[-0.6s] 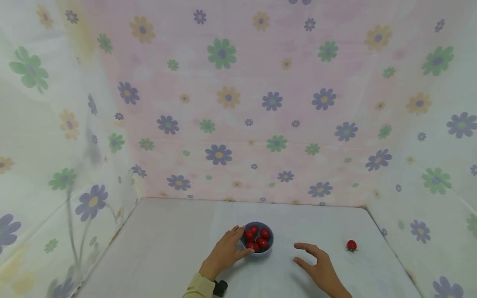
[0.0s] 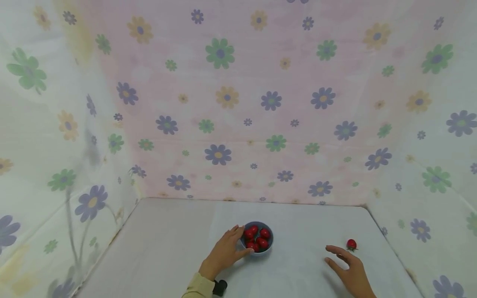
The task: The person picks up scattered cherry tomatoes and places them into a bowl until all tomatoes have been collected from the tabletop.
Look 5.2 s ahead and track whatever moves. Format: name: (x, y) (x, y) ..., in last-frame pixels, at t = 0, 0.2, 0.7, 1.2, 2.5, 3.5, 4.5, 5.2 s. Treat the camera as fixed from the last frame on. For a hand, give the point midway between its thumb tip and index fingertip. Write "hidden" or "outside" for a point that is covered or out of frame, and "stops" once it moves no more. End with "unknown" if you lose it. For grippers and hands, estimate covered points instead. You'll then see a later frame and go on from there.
red cherry tomato: (352, 244) (352, 244) (352, 244) (352, 244) (353, 245) (355, 247) (320, 246) (288, 239)
right hand: (320, 252) (333, 248) (346, 241) (348, 240) (345, 244) (345, 245) (312, 244) (279, 237)

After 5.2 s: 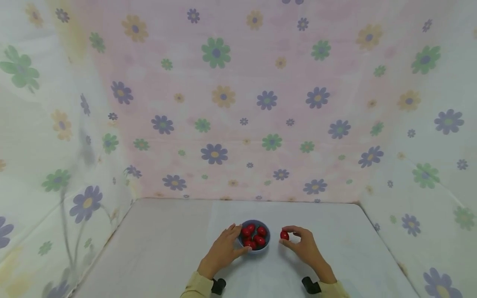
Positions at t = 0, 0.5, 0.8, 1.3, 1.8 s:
red cherry tomato: (285, 236) (268, 229) (260, 229) (257, 231) (257, 231)
right hand: (276, 235) (259, 228) (251, 228) stops

